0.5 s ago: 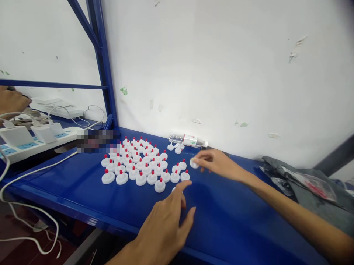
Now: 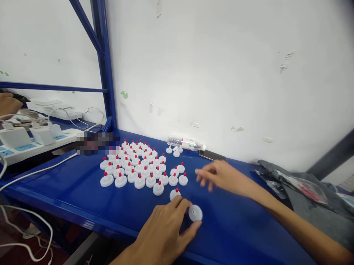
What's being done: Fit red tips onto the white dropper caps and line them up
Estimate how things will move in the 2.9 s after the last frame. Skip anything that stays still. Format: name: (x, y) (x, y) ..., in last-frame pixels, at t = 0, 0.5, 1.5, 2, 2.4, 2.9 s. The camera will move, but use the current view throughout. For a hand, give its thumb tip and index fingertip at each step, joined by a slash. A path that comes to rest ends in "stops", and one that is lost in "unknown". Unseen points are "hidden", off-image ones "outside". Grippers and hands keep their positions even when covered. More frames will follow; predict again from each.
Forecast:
white dropper cap: (195, 213) (193, 212) (191, 212) (192, 214) (201, 178) (178, 149)
left hand: (194, 220)/(193, 213) (189, 218)/(194, 204) (189, 218)/(192, 208) (190, 219)/(192, 211) stops
right hand: (195, 176)/(197, 184) (180, 155)/(181, 154) (191, 163)/(190, 165) (193, 209)/(188, 217) (201, 173)/(198, 176) (177, 147)/(176, 148)

